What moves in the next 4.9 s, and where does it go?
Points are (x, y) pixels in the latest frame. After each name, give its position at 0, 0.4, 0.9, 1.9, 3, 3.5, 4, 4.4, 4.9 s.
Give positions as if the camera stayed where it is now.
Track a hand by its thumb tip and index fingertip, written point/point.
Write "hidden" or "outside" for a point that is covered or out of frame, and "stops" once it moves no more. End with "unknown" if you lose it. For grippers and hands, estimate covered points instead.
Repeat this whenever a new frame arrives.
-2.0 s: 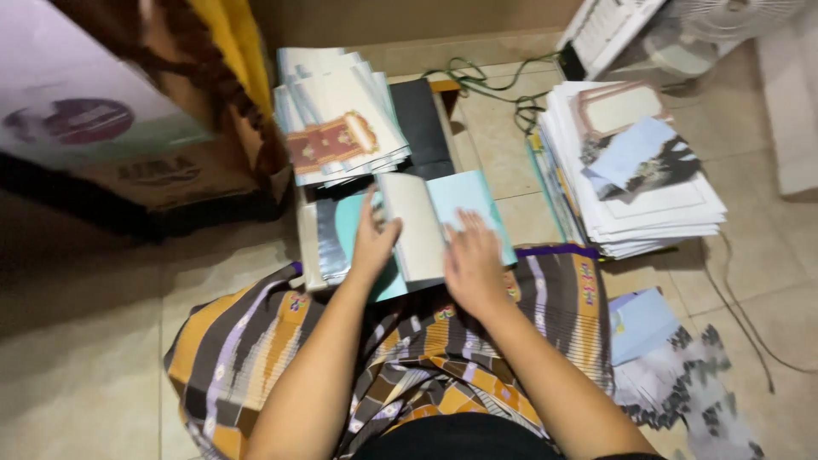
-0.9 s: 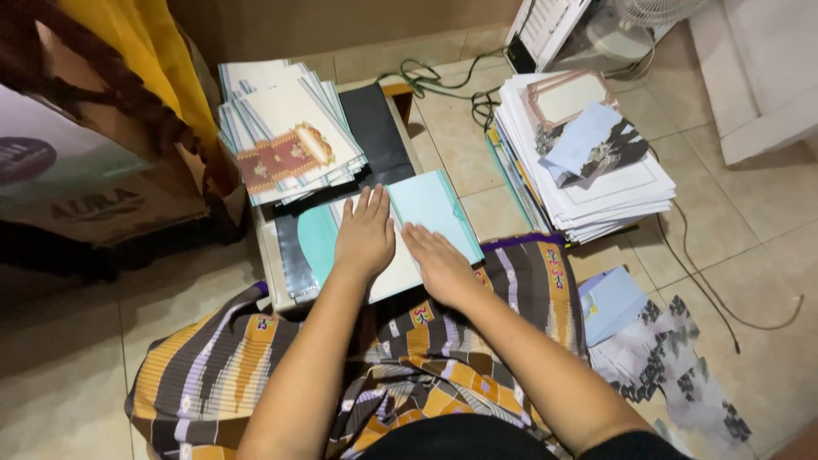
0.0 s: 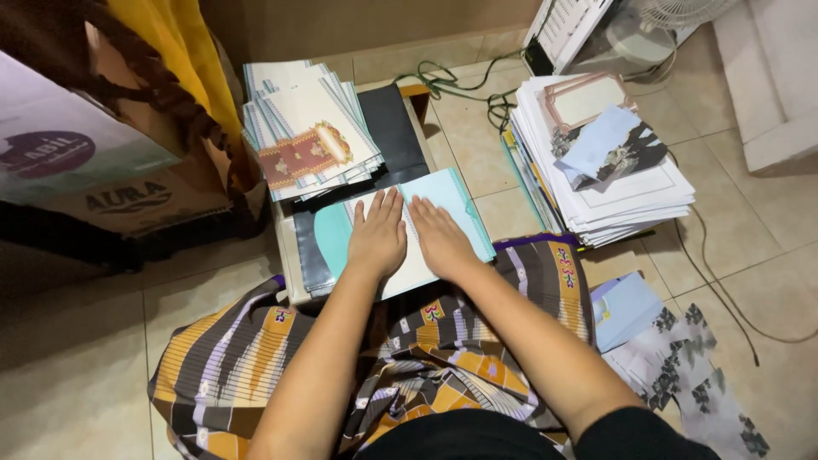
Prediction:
teal and cream invitation card: (390, 243) (387, 238) (386, 236) (388, 237) (397, 202) (374, 235) (364, 243) stops
left hand: (401, 222)/(399, 197) (402, 243)/(399, 216) (396, 241)/(391, 215) (381, 236)/(379, 207) (369, 235)/(377, 225) (397, 236)/(396, 204) (389, 236)/(389, 214) (385, 235)/(381, 209) (383, 229)/(382, 199)
right hand: (423, 229)/(410, 204) (417, 219)/(402, 195) (424, 272)/(421, 251) (422, 250)/(430, 242) (445, 221)/(511, 172) (413, 247)/(412, 222) (414, 257)/(389, 231) (414, 253)/(394, 229) (415, 260)/(399, 235)

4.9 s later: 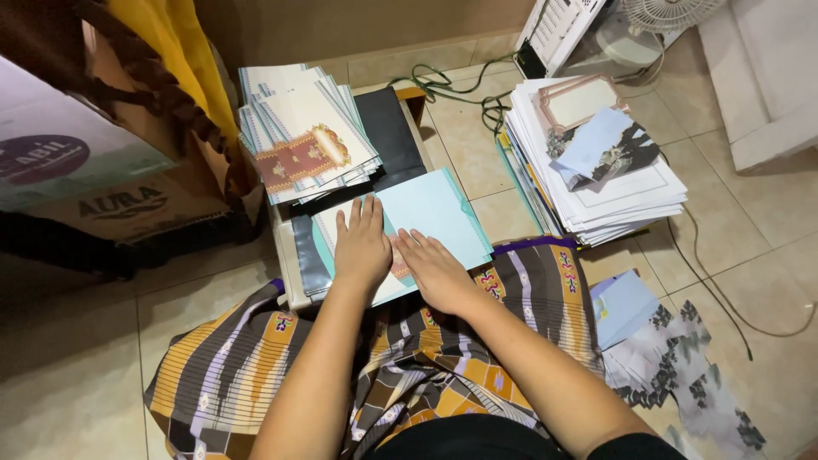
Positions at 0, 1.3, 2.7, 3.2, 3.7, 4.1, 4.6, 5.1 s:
left hand: (379, 233)/(378, 203) (381, 237)/(377, 208) (376, 233)/(370, 204) (375, 228)/(371, 202) (368, 244)/(365, 216) (355, 233)/(364, 218) (375, 238)/(388, 215) (367, 234)/(370, 208)
right hand: (412, 265)/(395, 239) (404, 243)/(383, 219) (403, 252)/(386, 229) (410, 270)/(394, 246) (400, 242)/(386, 220) (391, 271)/(401, 237) (414, 243)/(404, 222) (388, 251)/(377, 248)

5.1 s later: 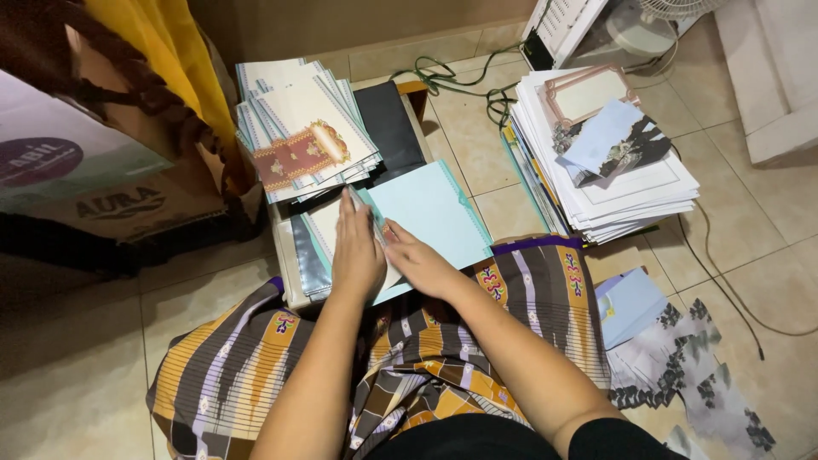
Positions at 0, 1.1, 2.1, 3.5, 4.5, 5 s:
teal and cream invitation card: (355, 245) (364, 250) (354, 259) (295, 129) stops
teal and cream invitation card: (419, 213) (419, 213) (419, 213) (397, 232) (377, 240) (377, 241)
left hand: (367, 233)/(369, 207) (376, 230)/(363, 205) (397, 318)/(402, 264) (430, 283)/(418, 236) (396, 236)/(404, 202) (395, 216)/(396, 185)
right hand: (387, 251)/(377, 248) (414, 265)/(390, 241) (425, 238)/(404, 225) (467, 231)/(486, 199) (428, 264)/(404, 249) (428, 248)/(405, 222)

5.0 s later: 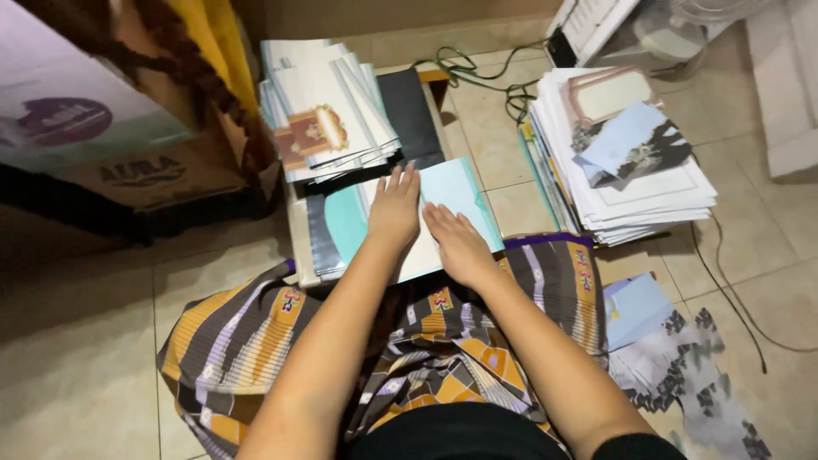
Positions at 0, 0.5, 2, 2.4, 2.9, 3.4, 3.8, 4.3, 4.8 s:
teal and cream invitation card: (394, 227) (396, 228) (383, 225) (393, 223) (407, 210) (384, 231) (386, 231) (385, 239) (385, 238)
left hand: (414, 204)/(416, 174) (414, 208)/(410, 184) (402, 240)/(403, 212) (396, 237)/(409, 192) (374, 208)/(356, 190) (400, 222)/(393, 187) (393, 214)/(394, 188) (400, 212)/(393, 185) (399, 207)/(395, 179)
right hand: (445, 238)/(424, 211) (443, 230)/(425, 204) (435, 235)/(437, 212) (437, 243)/(442, 200) (443, 223)/(444, 199) (425, 248)/(405, 232) (430, 237)/(410, 212) (433, 251)/(417, 223) (427, 243)/(414, 216)

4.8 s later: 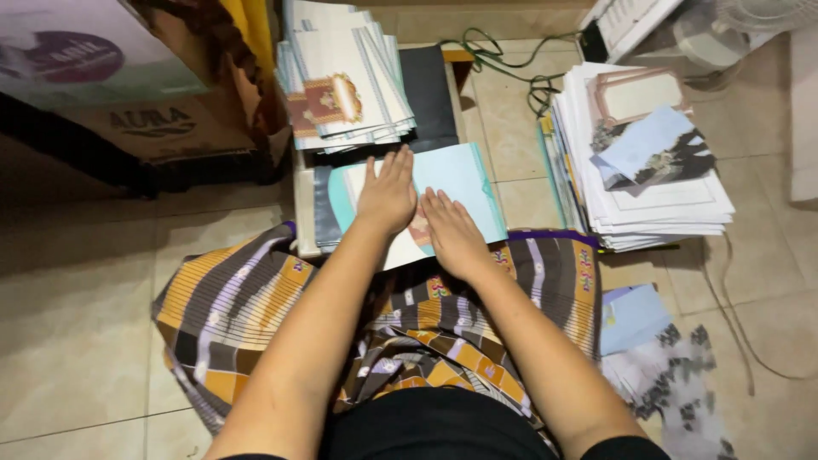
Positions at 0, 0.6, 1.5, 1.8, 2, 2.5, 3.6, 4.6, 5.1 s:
teal and cream invitation card: (390, 215) (390, 208) (397, 201) (391, 200) (386, 207) (394, 207) (392, 197) (337, 69) (357, 72)
teal and cream invitation card: (450, 181) (450, 181) (450, 181) (450, 181) (450, 181) (450, 181) (450, 181) (421, 198) (436, 191)
left hand: (409, 184)/(408, 155) (408, 184)/(405, 156) (409, 182)/(417, 184) (408, 185)/(411, 185) (407, 184)/(399, 162) (406, 193)/(400, 164) (432, 269)/(425, 202) (431, 255)/(421, 225) (437, 238)/(453, 212)
right hand: (433, 226)/(423, 196) (435, 226)/(426, 197) (443, 221)/(435, 183) (430, 203)/(415, 200) (427, 225)/(429, 183) (421, 185)/(405, 158) (442, 214)/(429, 189) (348, 133)/(334, 126) (513, 205)/(534, 181)

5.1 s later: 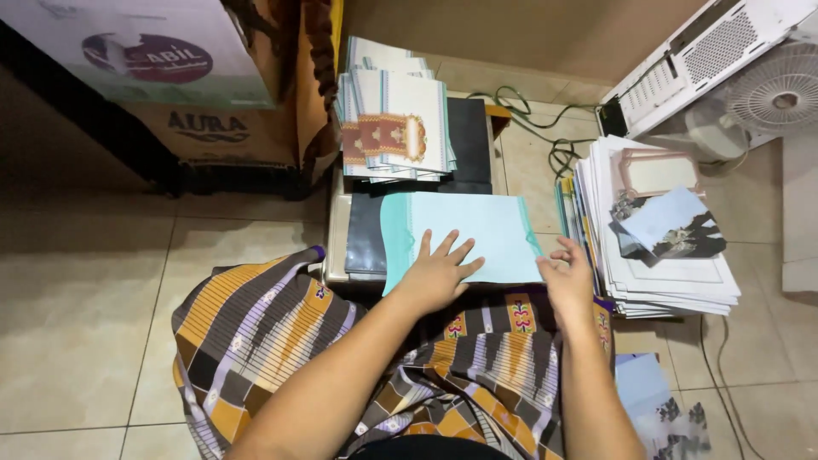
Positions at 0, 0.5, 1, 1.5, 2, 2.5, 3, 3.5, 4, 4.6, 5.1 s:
teal and cream invitation card: (463, 239) (439, 234) (434, 244) (433, 251) (431, 246) (430, 240) (430, 247) (426, 238) (445, 232) (444, 243) (431, 243)
left hand: (464, 286)/(480, 262) (462, 234)/(468, 235) (461, 249)/(476, 221) (458, 234)/(463, 210) (454, 236)/(458, 210) (457, 243)/(461, 217) (466, 224)/(464, 197) (449, 251)/(445, 223) (462, 266)/(491, 225) (436, 224)/(424, 187) (457, 246)/(468, 225)
right hand: (538, 261)/(559, 239) (487, 278)/(473, 253) (472, 269)/(468, 250) (478, 250)/(465, 216) (473, 230)/(462, 198) (479, 245)/(470, 215) (485, 281)/(475, 248) (487, 306)/(476, 267) (489, 268)/(486, 252) (480, 256)/(486, 236) (475, 281)/(459, 248)

